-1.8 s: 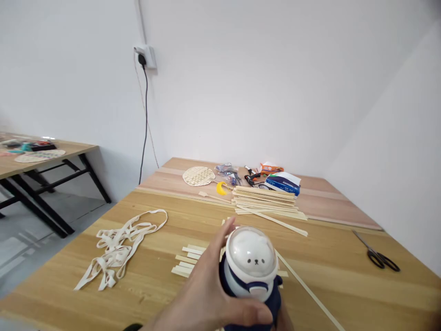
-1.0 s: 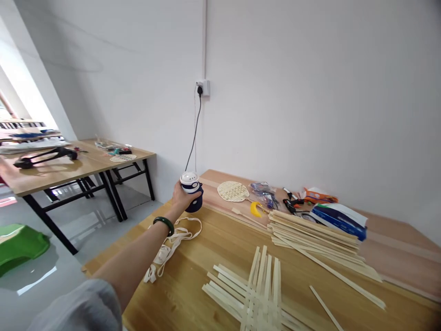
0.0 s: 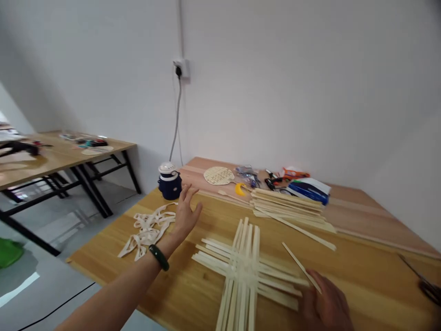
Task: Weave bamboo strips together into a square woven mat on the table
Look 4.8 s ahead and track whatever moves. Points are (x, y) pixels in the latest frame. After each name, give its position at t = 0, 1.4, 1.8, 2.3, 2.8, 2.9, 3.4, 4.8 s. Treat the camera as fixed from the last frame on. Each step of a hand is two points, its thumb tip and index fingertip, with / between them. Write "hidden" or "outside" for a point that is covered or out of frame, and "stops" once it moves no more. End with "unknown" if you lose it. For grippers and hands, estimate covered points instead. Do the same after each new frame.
single bamboo strip: (309, 276) (267, 260) (266, 283) (279, 281) (262, 279) (256, 284) (264, 274) hidden
left hand: (198, 202)/(198, 191) (258, 276)/(260, 275) (256, 276)/(259, 289) (229, 271)/(233, 274) (243, 283)/(245, 289) (245, 281)/(241, 304) (229, 275)/(235, 276) (205, 283)/(211, 276)
right hand: (312, 290)/(310, 272) (268, 284)/(273, 296) (260, 300)/(254, 308) (282, 295)/(281, 311) (263, 300)/(262, 322) (250, 303)/(250, 330) (274, 296)/(274, 316) unknown

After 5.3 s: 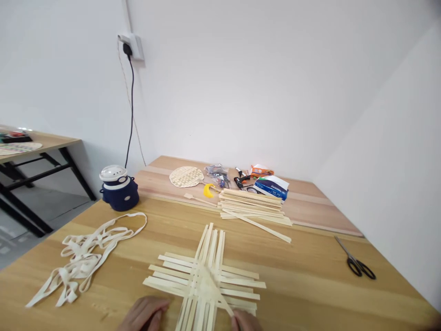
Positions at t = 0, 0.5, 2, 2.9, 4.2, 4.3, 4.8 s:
partly woven bamboo mat: (205, 280) (205, 280) (205, 280) (205, 280) (205, 280) (205, 280) (205, 293)
single bamboo strip: hidden (239, 327) (255, 293) (267, 296) (257, 290) (251, 286) (251, 294)

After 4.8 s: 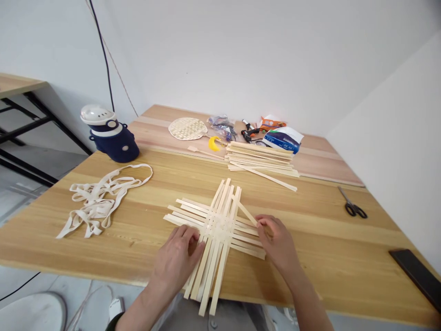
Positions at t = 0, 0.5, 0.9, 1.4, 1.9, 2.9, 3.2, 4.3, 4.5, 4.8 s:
partly woven bamboo mat: (218, 228) (224, 217) (227, 213) (227, 213) (218, 223) stops
single bamboo strip: (261, 228) (255, 251) (277, 227) (260, 214) (254, 217) (310, 221) (278, 212) (279, 210) (278, 212) (275, 213)
left hand: (198, 241)/(198, 244) (202, 203)/(204, 206) (212, 196)/(215, 195) (222, 218)/(222, 198) (221, 222)/(226, 208) (232, 248)/(233, 217) (232, 247)/(231, 217) (232, 247)/(232, 217) (232, 246)/(233, 217) (230, 240)/(234, 214)
right hand: (259, 223)/(257, 228) (258, 247)/(252, 256) (274, 223)/(271, 225) (248, 202)/(245, 207) (248, 207)/(246, 212) (264, 209)/(269, 218) (263, 210)/(262, 216) (245, 205)/(238, 207) (236, 207)/(235, 210) (234, 202)/(236, 206)

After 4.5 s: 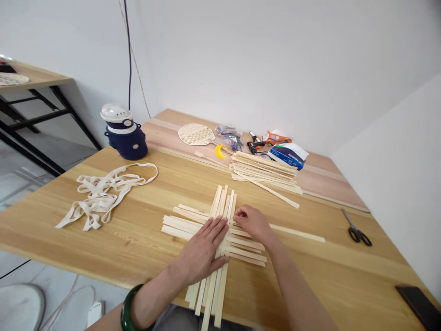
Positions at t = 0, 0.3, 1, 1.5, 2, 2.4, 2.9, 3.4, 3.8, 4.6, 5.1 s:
partly woven bamboo mat: (216, 235) (216, 235) (224, 215) (225, 213) (230, 216) (233, 220) (230, 226) (228, 225) (228, 227) stops
single bamboo strip: (278, 228) (276, 229) (278, 212) (277, 209) (277, 195) (275, 197) (274, 201) (273, 202) (272, 201) (249, 196) (248, 191)
left hand: (228, 258)/(232, 228) (227, 251)/(234, 225) (227, 188)/(221, 176) (238, 192)/(230, 190) (236, 192)/(229, 190) (240, 195)/(232, 192) (240, 197)/(233, 192) (240, 199)/(234, 193) (240, 200)/(230, 196) (242, 196)/(237, 194) (241, 197)/(237, 195)
right hand: (236, 217)/(235, 220) (235, 212)/(236, 217) (240, 200)/(243, 204) (238, 199)/(241, 202) (241, 195)/(241, 197) (245, 196)/(244, 199) (243, 200)/(243, 202) (244, 200)/(241, 202) (243, 202)/(241, 203) (249, 196)/(247, 199) (248, 192)/(247, 193)

